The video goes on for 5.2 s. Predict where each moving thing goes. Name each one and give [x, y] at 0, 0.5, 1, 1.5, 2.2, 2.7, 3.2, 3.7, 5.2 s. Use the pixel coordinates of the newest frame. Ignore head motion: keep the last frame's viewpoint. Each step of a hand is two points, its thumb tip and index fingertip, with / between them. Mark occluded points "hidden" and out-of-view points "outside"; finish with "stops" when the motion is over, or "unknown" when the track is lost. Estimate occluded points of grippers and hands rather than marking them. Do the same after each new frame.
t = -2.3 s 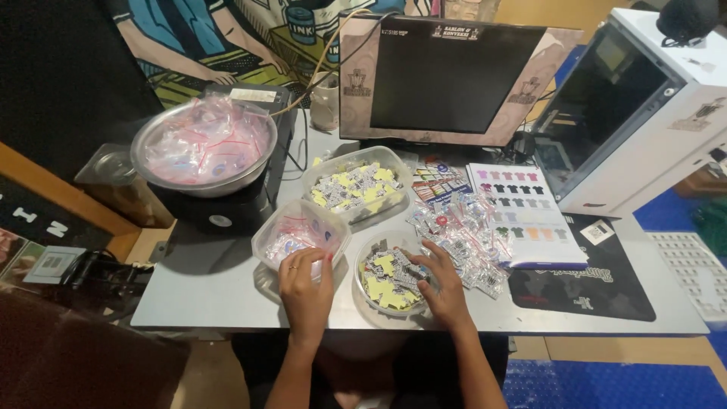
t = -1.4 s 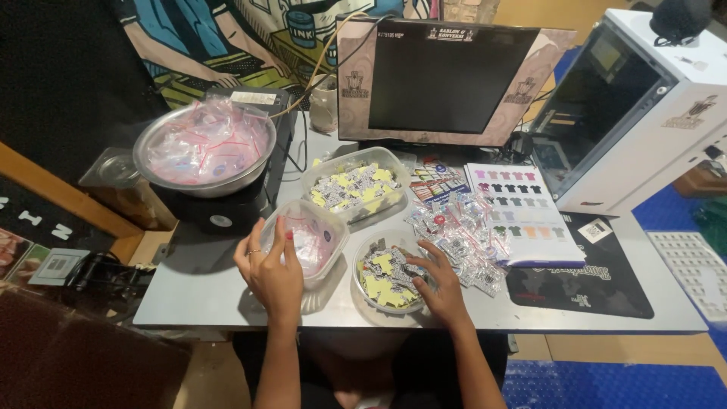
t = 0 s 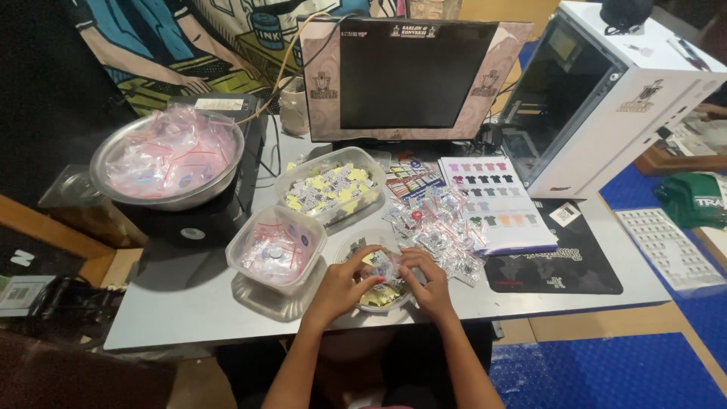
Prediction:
small clear zip bag: [383, 268] [388, 268] [391, 270] [393, 269] [397, 276] [350, 277] [346, 278] [347, 279] [351, 284]
left hand: [380, 281]/[382, 246] [395, 282]/[389, 247] [399, 280]/[390, 252] [400, 278]/[394, 255] [406, 285]/[404, 261] [372, 284]/[360, 257] [367, 283]/[353, 262] [368, 284]/[355, 261] [372, 290]/[362, 267]
right hand: [399, 268]/[400, 271] [402, 265]/[402, 268] [405, 266]/[404, 267] [413, 281]/[400, 267] [408, 292]/[391, 275] [390, 279]/[390, 267] [381, 282]/[378, 260] [393, 260]/[389, 255] [377, 281]/[368, 273]

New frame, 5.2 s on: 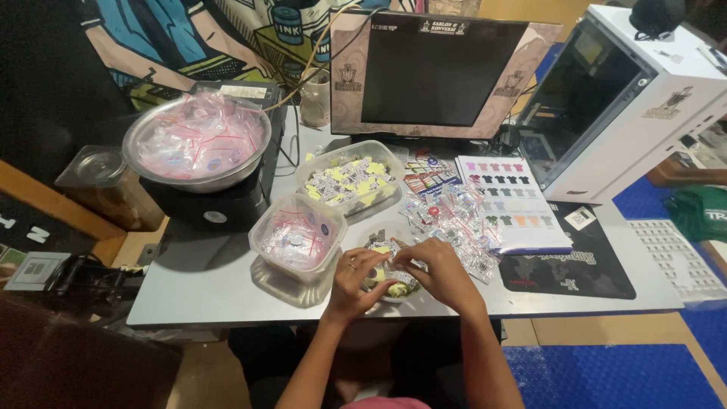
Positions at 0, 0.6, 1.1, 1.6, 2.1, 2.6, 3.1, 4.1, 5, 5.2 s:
right hand: [401, 270]/[393, 262] [404, 263]/[394, 261] [397, 271]/[387, 261] [385, 278]/[377, 267] [403, 269]/[410, 259] [410, 259]/[416, 258] [408, 262]/[415, 253] [404, 268]/[406, 261] [400, 273]/[396, 268] [396, 271]/[397, 263]

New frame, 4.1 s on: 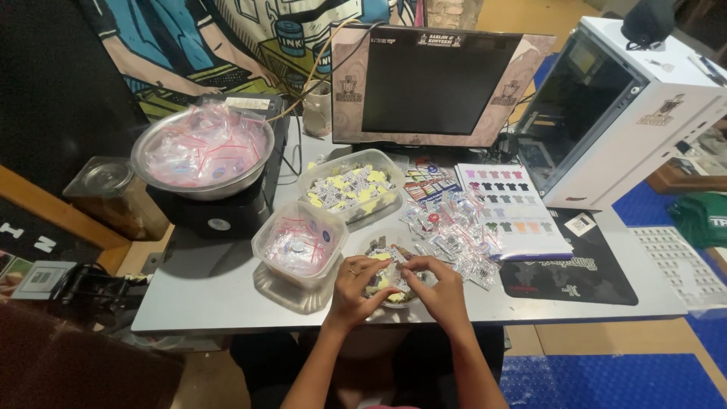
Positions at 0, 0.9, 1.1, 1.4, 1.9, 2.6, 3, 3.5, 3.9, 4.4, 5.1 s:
small clear zip bag: [378, 278] [378, 281] [380, 281] [380, 281] [380, 280] [382, 281] [382, 276] [380, 272] [379, 272] [379, 271] [387, 266]
small printed sticker: [398, 266] [395, 276] [395, 277] [393, 274] [392, 273] [390, 277] [389, 274] [384, 273] [385, 272] [384, 272] [390, 268]
left hand: [397, 287]/[388, 262] [398, 290]/[390, 264] [399, 291]/[390, 266] [398, 291]/[391, 266] [397, 287]/[388, 262] [399, 292]/[393, 264] [403, 301]/[384, 258] [369, 269]/[358, 247] [377, 274]/[361, 247] [385, 277]/[366, 249] [386, 280]/[371, 250]
right hand: [403, 274]/[405, 267] [400, 279]/[395, 273] [396, 277]/[396, 268] [391, 280]/[391, 266] [395, 278]/[399, 272] [392, 283]/[400, 271] [390, 280]/[391, 262] [390, 275]/[394, 258] [388, 274]/[393, 261] [390, 282]/[390, 266] [399, 277]/[398, 264]

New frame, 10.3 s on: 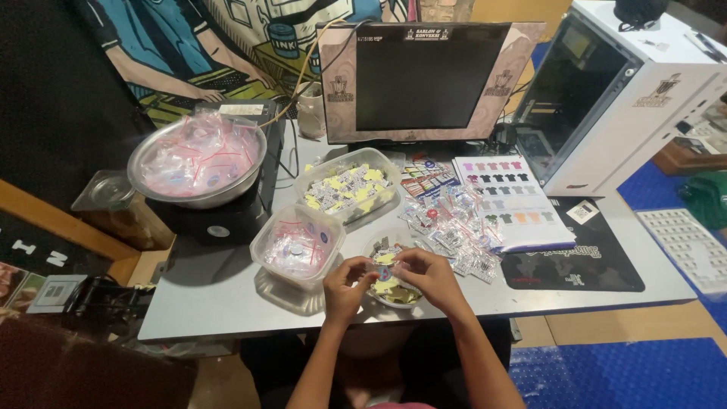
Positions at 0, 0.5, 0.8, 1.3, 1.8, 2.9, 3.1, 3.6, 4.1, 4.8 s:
left hand: [380, 271]/[369, 260] [383, 271]/[378, 265] [381, 269]/[378, 268] [379, 268]/[374, 266] [382, 272]/[377, 268] [383, 271]/[382, 270] [377, 267]/[377, 267] [380, 269]/[377, 264] [368, 269]/[365, 255] [380, 270]/[383, 262]
right hand: [393, 274]/[392, 259] [387, 280]/[391, 272] [389, 278]/[389, 267] [392, 286]/[381, 263] [398, 289]/[381, 270] [395, 281]/[389, 271] [391, 282]/[388, 273] [393, 275]/[389, 265] stops

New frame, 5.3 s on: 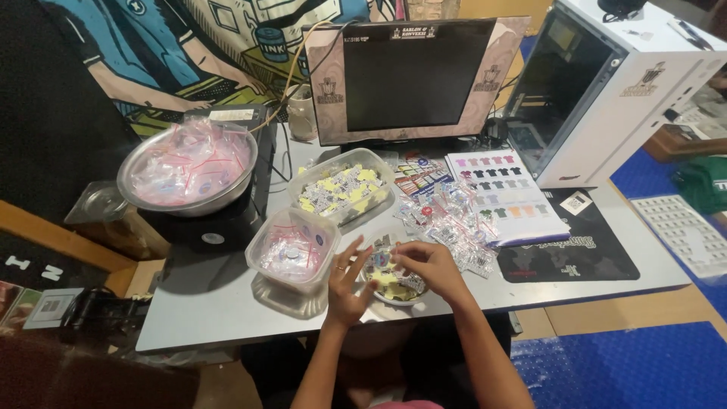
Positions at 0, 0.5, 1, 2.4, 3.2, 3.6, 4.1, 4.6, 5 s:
small clear zip bag: [382, 259] [379, 274] [368, 272] [372, 273] [375, 276] [375, 275] [378, 275] [379, 278] [376, 269]
small printed sticker: hidden hidden hidden [393, 267] [388, 268] [384, 264] [383, 269] [383, 275] [378, 271]
left hand: [377, 279]/[372, 248] [392, 289]/[382, 265] [381, 276]/[372, 256] [389, 281]/[376, 257] [391, 284]/[383, 262] [388, 285]/[380, 262] [391, 289]/[381, 265] [392, 289]/[383, 266] [362, 276]/[358, 247]
right hand: [391, 261]/[390, 252] [385, 283]/[380, 265] [392, 266]/[391, 257] [394, 273]/[393, 262] [393, 273]/[388, 265] [387, 276]/[390, 256] [387, 279]/[384, 255] [389, 282]/[381, 259] [391, 274]/[393, 251]

